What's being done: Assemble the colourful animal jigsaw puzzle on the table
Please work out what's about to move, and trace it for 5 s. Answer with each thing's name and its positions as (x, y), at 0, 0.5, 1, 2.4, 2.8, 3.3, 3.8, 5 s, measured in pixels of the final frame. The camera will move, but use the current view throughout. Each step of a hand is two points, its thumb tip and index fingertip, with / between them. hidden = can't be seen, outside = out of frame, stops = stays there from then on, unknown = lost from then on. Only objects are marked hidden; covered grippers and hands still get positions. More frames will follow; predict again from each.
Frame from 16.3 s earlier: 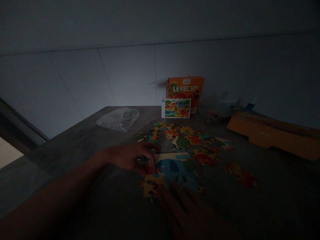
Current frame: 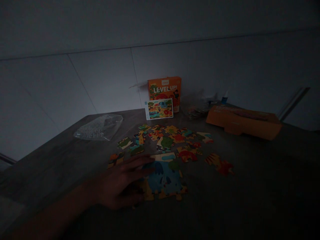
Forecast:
left hand: (139, 199)/(157, 169) (143, 199)/(157, 169) (145, 193)/(156, 169) (140, 200)/(154, 198) (144, 200)/(154, 184) (138, 154)/(136, 144) (137, 152)/(136, 150) (122, 145)/(118, 147)

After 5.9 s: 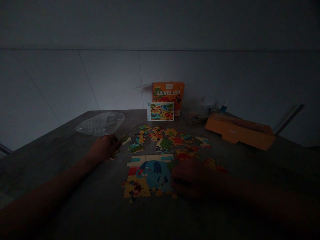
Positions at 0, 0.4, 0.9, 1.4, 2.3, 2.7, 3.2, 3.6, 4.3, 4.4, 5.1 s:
left hand: (119, 141)/(118, 144) (120, 141)/(117, 145) (124, 143)/(122, 139) (128, 146)/(125, 141) (128, 148)/(127, 141) unknown
right hand: (174, 184)/(180, 187) (173, 187)/(179, 187) (178, 178)/(185, 187) (178, 182)/(187, 190) (179, 182)/(186, 190) (177, 185)/(185, 191) (178, 185)/(183, 190) (182, 180)/(181, 188) unknown

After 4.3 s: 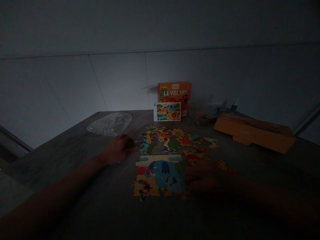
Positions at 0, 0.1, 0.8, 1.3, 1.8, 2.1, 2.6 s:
green and cream tree puzzle piece: (135, 143) (135, 144) (135, 142) (158, 162) (159, 170) (160, 176) (167, 183)
left hand: (136, 148)/(133, 145) (136, 148)/(133, 144) (135, 147)/(133, 140) (148, 158)/(142, 161) (151, 176)/(160, 162) (160, 182)/(160, 171) (166, 173)/(164, 174)

